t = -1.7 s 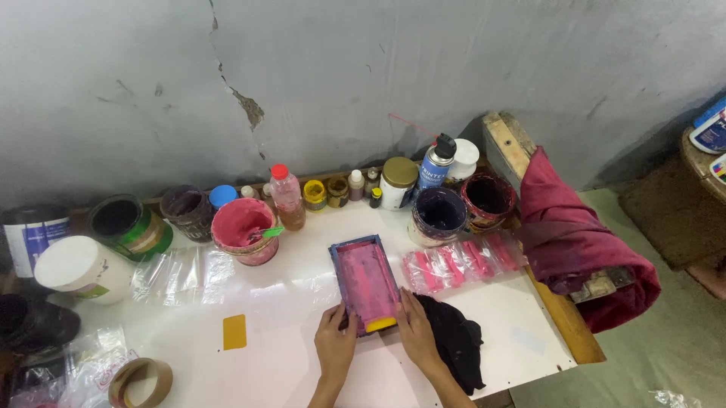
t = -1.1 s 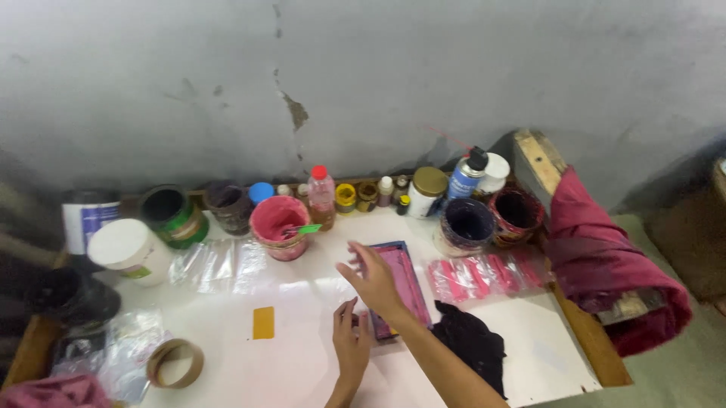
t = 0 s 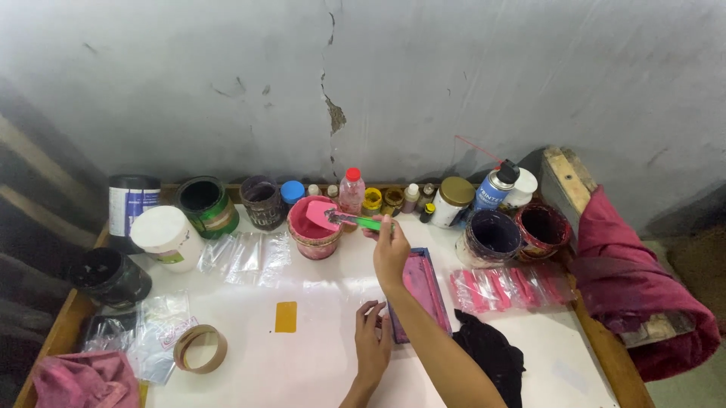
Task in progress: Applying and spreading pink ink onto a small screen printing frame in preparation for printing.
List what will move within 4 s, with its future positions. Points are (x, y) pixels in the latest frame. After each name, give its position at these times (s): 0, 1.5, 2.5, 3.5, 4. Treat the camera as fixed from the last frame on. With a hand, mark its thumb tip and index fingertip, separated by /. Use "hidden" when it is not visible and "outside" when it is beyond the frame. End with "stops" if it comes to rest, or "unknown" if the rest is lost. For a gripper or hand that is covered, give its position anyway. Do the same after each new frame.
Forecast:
green-handled ink spatula: (345, 219) (450, 305) (470, 273) (338, 225) (338, 225)
left hand: (384, 317)/(385, 305) (384, 318)/(387, 308) (384, 318)/(387, 309) (430, 342)/(394, 295) (431, 351)/(393, 297)
right hand: (387, 218)/(372, 220) (471, 319)/(465, 312) (525, 286)/(506, 283) (429, 339)/(423, 317) (426, 326)/(420, 318)

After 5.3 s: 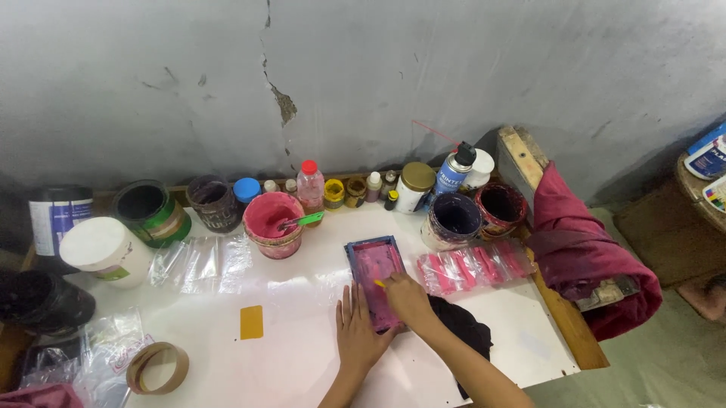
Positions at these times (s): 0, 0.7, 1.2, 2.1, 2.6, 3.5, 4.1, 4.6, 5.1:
small yellow squeegee card: (381, 284) (380, 274) (390, 307) (372, 259) (380, 288) (375, 259) (390, 297) (392, 279) (371, 287)
right hand: (389, 288)/(387, 282) (399, 282)/(381, 270) (400, 315)/(394, 310) (376, 259)/(378, 263) (395, 289)/(379, 289) (384, 261)/(373, 258) (403, 302)/(391, 297) (393, 284)/(386, 279) (378, 292)/(376, 293)

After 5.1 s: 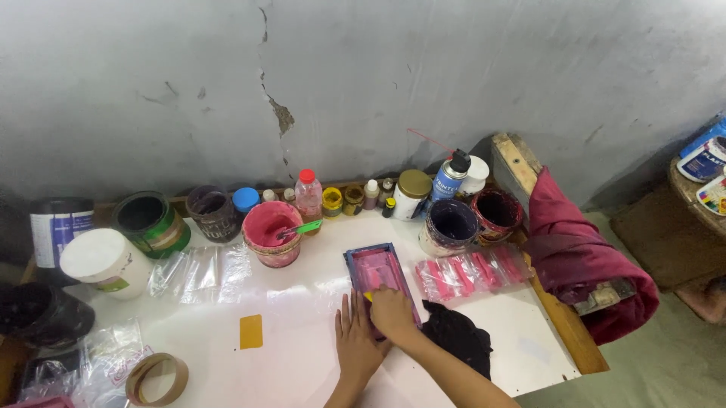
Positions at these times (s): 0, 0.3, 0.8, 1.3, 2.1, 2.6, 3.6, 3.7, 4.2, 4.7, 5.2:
small yellow squeegee card: (370, 296) (382, 270) (376, 265) (376, 266) (369, 264) (374, 290) (375, 265) (377, 271) (391, 309) (377, 274) (377, 292)
right hand: (377, 301)/(375, 301) (378, 272)/(389, 280) (377, 273)/(383, 279) (378, 271)/(385, 274) (372, 264)/(367, 267) (386, 292)/(375, 289) (376, 267)/(372, 266) (382, 270)/(373, 271) (401, 313)/(390, 309) (380, 275)/(373, 273) (386, 293)/(374, 290)

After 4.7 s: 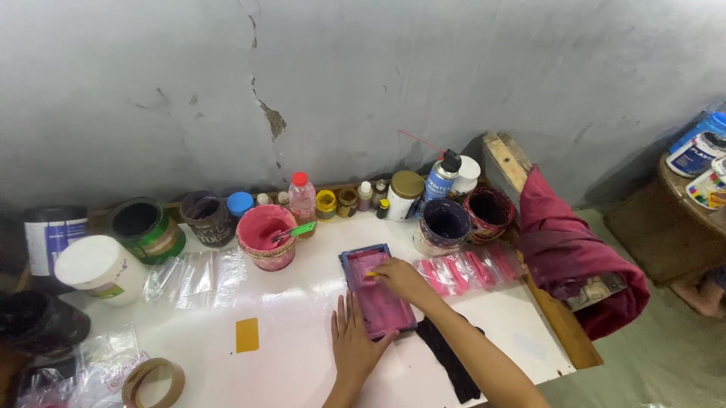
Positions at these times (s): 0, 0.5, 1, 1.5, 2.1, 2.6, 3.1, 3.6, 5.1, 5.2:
small yellow squeegee card: (372, 274) (373, 293) (389, 293) (374, 296) (375, 279) (377, 267) (369, 278) (374, 280) (388, 317) (383, 302)
right hand: (376, 275)/(368, 273) (382, 293)/(370, 291) (384, 296)/(381, 297) (377, 302)/(381, 300) (368, 276)/(377, 293) (377, 273)/(383, 276) (375, 284)/(366, 274) (377, 280)/(371, 276) (393, 320)/(390, 320) (376, 305)/(388, 308)

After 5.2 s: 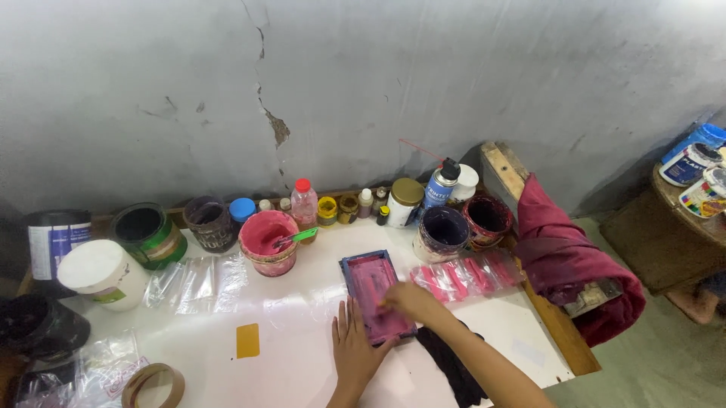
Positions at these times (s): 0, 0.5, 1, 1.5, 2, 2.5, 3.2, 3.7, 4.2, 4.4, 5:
small yellow squeegee card: (383, 308) (370, 271) (386, 316) (372, 282) (363, 278) (377, 316) (373, 269) (379, 290) (391, 323) (391, 327) (400, 323)
left hand: (399, 338)/(353, 300) (398, 335)/(352, 299) (399, 336)/(353, 299) (398, 335)/(353, 299) (399, 335)/(353, 299) (399, 336)/(353, 299) (399, 335)/(352, 298) (398, 335)/(352, 298) (399, 336)/(353, 298) (395, 335)/(353, 298) (382, 330)/(342, 303)
right hand: (376, 311)/(388, 314) (372, 274)/(367, 271) (396, 317)/(387, 313) (370, 283)/(368, 285) (368, 281)/(360, 280) (388, 319)/(378, 315) (375, 270)/(369, 270) (384, 291)/(376, 290) (406, 324)/(391, 322) (400, 329)/(397, 330) (411, 296)/(411, 289)

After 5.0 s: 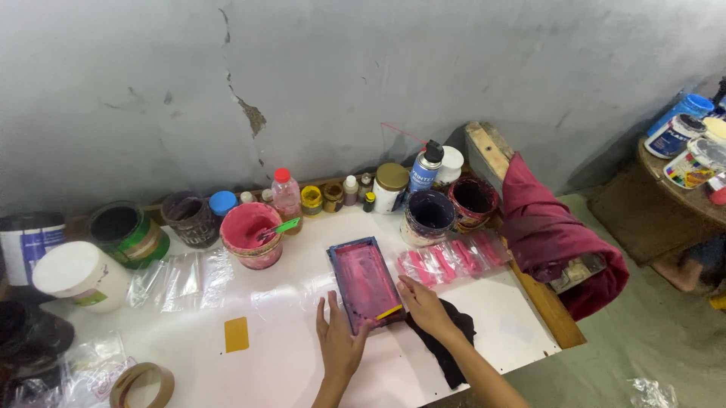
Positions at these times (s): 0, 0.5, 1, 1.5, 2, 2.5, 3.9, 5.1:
small blue screen printing frame with pink mesh: (366, 283) (366, 283) (367, 279) (398, 273) (342, 286) (328, 297) (336, 292) (335, 291)
small yellow squeegee card: (389, 312) (389, 312) (389, 311) (424, 310) (364, 322) (345, 336) (355, 325) (346, 322)
left hand: (371, 319)/(331, 294) (358, 318)/(335, 293) (363, 321)/(344, 289) (403, 325)/(375, 284) (338, 333)/(315, 303) (318, 340)/(299, 318) (342, 342)/(303, 311) (360, 331)/(308, 304)
right hand: (398, 285)/(399, 276) (402, 283)/(400, 276) (406, 281)/(400, 267) (444, 280)/(443, 266) (378, 304)/(386, 280) (360, 326)/(371, 299) (357, 328)/(357, 294) (347, 324)/(345, 327)

